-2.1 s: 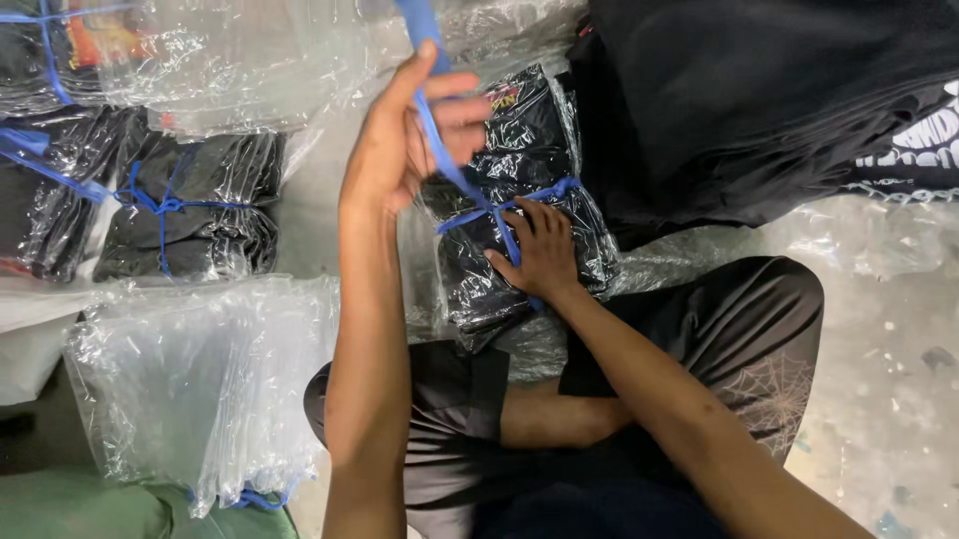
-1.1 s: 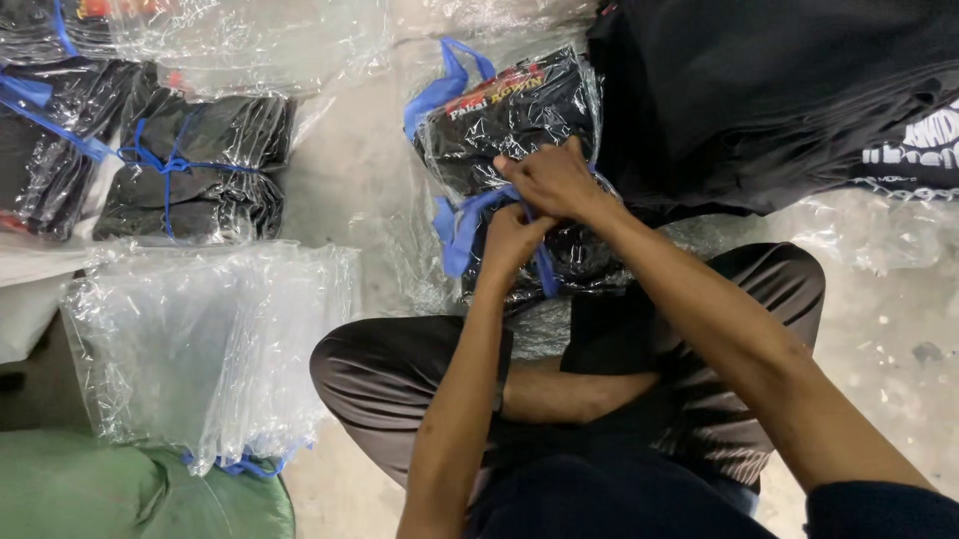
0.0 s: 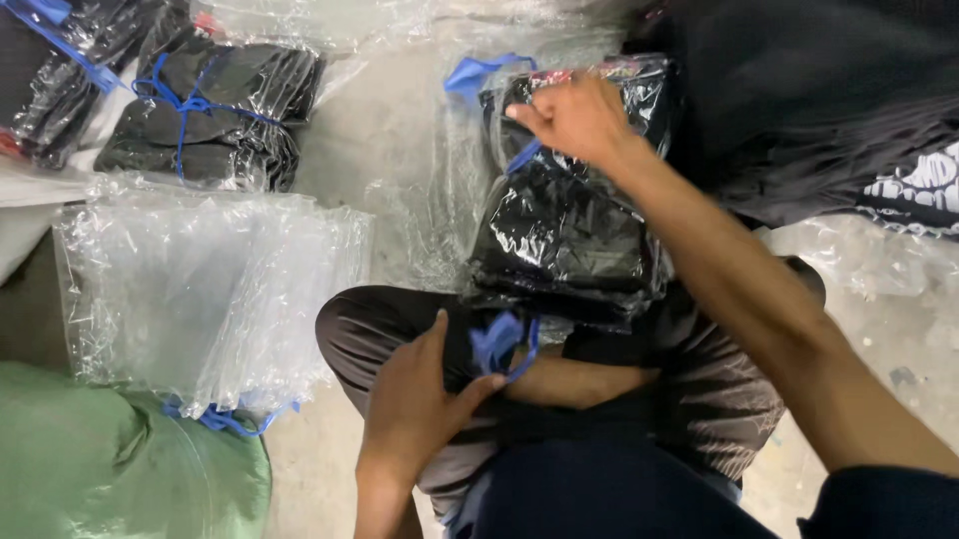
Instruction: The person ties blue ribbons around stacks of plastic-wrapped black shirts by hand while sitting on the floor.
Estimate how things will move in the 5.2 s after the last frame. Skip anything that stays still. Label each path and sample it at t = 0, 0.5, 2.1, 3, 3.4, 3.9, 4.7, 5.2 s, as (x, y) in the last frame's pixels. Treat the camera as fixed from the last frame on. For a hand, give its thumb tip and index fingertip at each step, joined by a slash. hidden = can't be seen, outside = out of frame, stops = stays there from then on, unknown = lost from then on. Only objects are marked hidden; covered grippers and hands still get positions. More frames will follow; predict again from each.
stack of plastic-wrapped black shirts: (572, 192) (526, 138) (559, 175) (559, 174) (558, 179) (556, 164) (547, 126) (546, 137)
wide blue ribbon: (524, 154) (516, 72) (533, 32) (519, 306) (651, 291) (634, 308) (597, 303) (633, 331)
left hand: (505, 387)/(443, 317) (487, 121)/(485, 109) (451, 112)/(444, 126) (573, 289)/(608, 240) (592, 314)/(631, 243) (588, 289)/(625, 220) (561, 173)/(570, 130) (595, 245)/(603, 171)
right hand: (511, 103)/(563, 129) (509, 24)/(595, 34) unknown

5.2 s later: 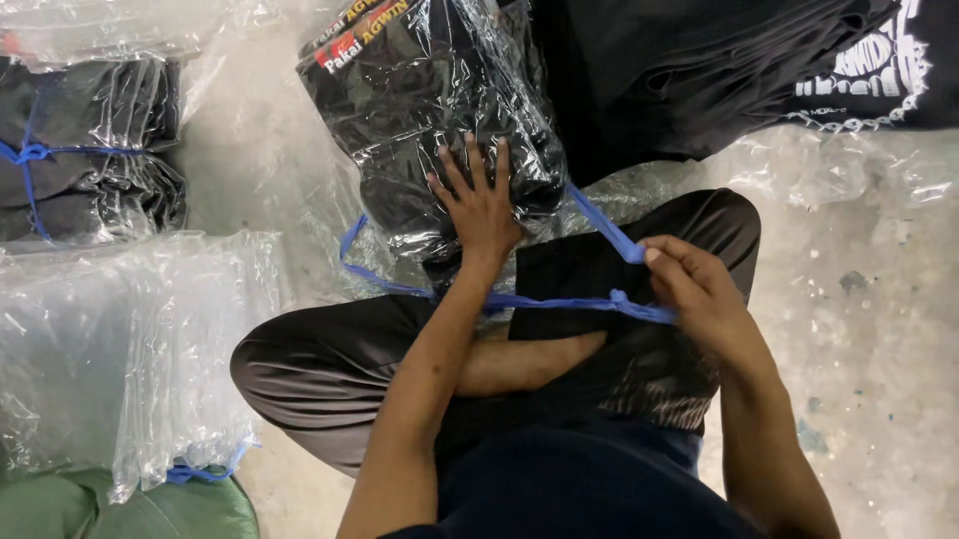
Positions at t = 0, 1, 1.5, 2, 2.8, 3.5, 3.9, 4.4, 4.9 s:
stack of plastic-wrapped black shirts: (437, 120) (410, 99) (422, 119) (434, 116) (420, 102) (464, 143) (413, 137) (411, 132) (427, 147)
wide blue ribbon: (577, 304) (559, 232) (677, 221) (854, 205) stops
left hand: (519, 225)/(505, 148) (435, 174)/(436, 115) (504, 236)/(497, 151) (382, 169)/(338, 174) (362, 102)/(337, 136) (427, 166)/(388, 187) (374, 145)/(359, 161) (371, 157)/(312, 160) (370, 221)/(351, 213)
right hand: (647, 262)/(626, 270) (526, 230)/(537, 233) unknown

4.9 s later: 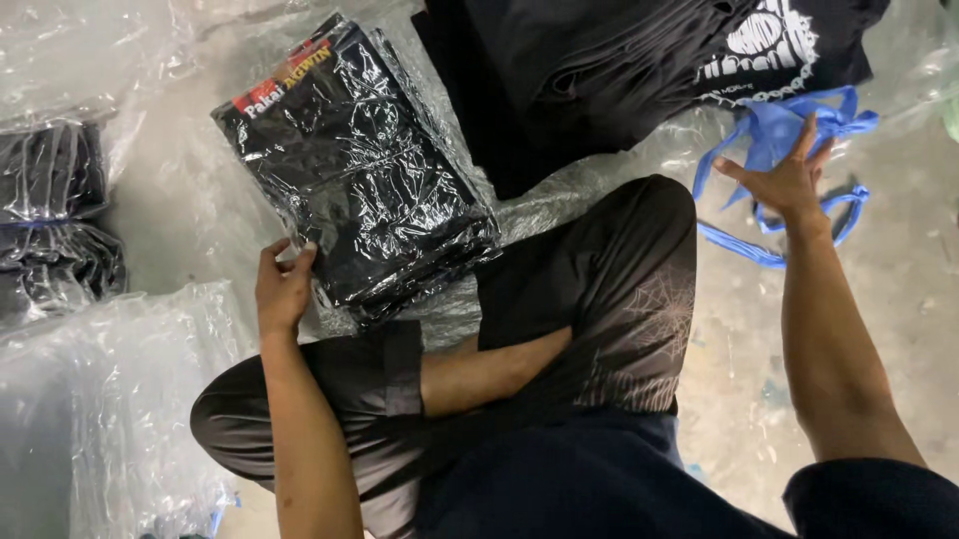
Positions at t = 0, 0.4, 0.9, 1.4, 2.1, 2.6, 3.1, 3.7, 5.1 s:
stack of plastic-wrapped black shirts: (360, 172) (361, 167) (349, 167) (329, 174) (354, 170) (354, 170) (354, 170) hidden hidden
stack of plastic-wrapped black shirts: (48, 222) (48, 222) (48, 222) (48, 222) outside outside outside (390, 189) (387, 195)
thin blue ribbon: (30, 223) (30, 223) (30, 223) (30, 223) outside outside outside (115, 321) (245, 225)
left hand: (311, 254)/(292, 250) (308, 219)/(276, 209) (394, 253)/(338, 223) (289, 281)/(234, 244) outside unknown
right hand: (716, 173)/(820, 125) (675, 129)/(714, 94) (444, 236)/(434, 178) (330, 257)/(309, 201) (239, 289)/(226, 256) (277, 257)/(265, 228) (210, 307)/(189, 249) (501, 198)/(494, 195) (395, 120)/(404, 139)

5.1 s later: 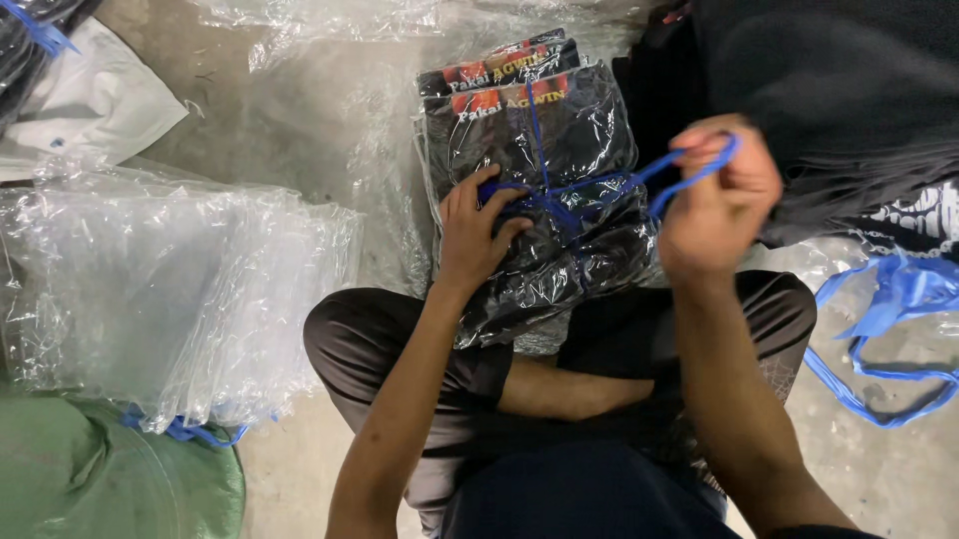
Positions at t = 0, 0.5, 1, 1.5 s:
thin blue ribbon: (607, 187) (579, 196) (584, 200) (588, 193)
left hand: (534, 228)/(525, 197) (536, 203)/(531, 216) (548, 208)/(546, 200) (550, 205)/(531, 220)
right hand: (694, 149)/(687, 167) (595, 222)/(591, 187) (644, 349)/(598, 317) (562, 340)/(583, 302)

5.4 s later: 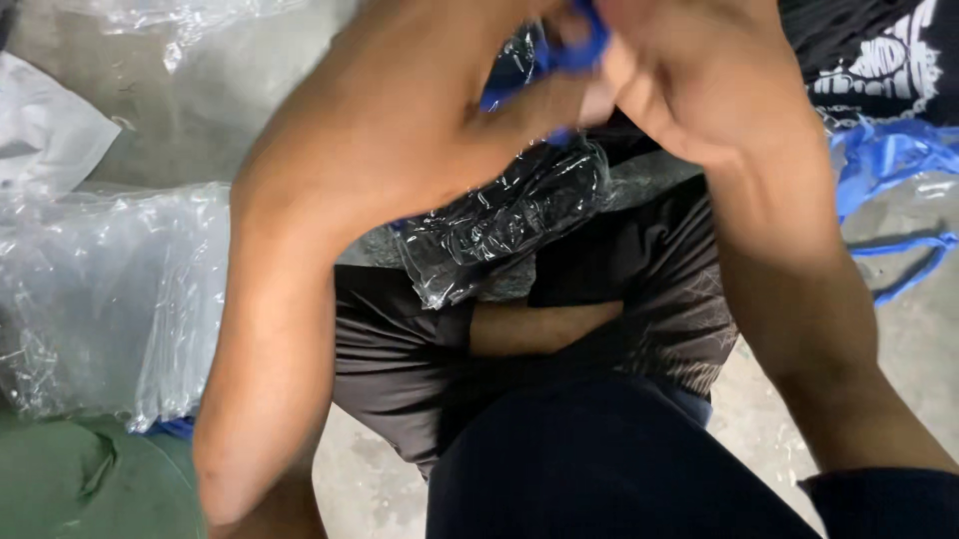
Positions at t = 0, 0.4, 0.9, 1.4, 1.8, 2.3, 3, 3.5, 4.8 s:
stack of plastic-wrapped black shirts: (502, 187) (481, 165) (468, 158) (471, 155) (469, 139) (454, 109) (454, 106) (481, 98) (481, 98)
thin blue ribbon: (557, 60) (913, 237) (800, 229) (818, 219) stops
left hand: (576, 62)/(556, 33) (384, 152)/(367, 134) (358, 165)/(346, 167) (384, 132)/(362, 158) (410, 121)/(385, 139) (387, 102)/(361, 137) (443, 140)/(393, 98) (295, 257)/(232, 236) (184, 284)/(180, 276)
right hand: (627, 10)/(633, 49) outside (755, 197)/(759, 178) (532, 124)/(555, 101) (525, 121)/(551, 114) (502, 96)/(543, 89) (443, 134)/(456, 59) (399, 134)/(418, 43) (19, 207)/outside

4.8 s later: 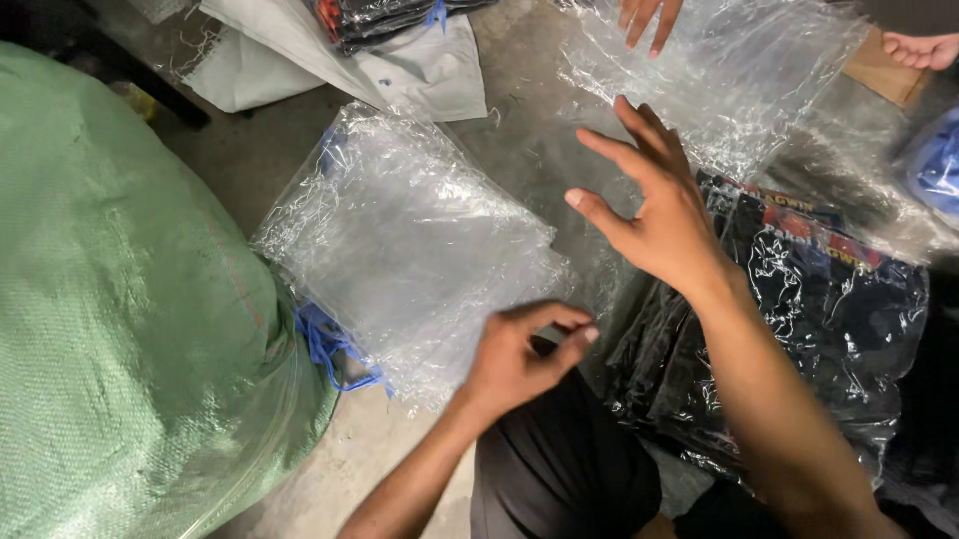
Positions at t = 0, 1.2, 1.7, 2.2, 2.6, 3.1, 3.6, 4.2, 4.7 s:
ribbon-tied stack of wrapped black shirts: hidden hidden hidden (508, 0) (467, 23) (827, 477) outside (832, 404) (831, 403)
left hand: (592, 336)/(593, 326) outside unknown
right hand: (576, 204)/(581, 143) (561, 240)/(584, 211) (563, 245)/(587, 209) (553, 245)/(579, 213) (667, 154)/(604, 174) outside/(874, 497) outside outside (925, 423)/(925, 422)

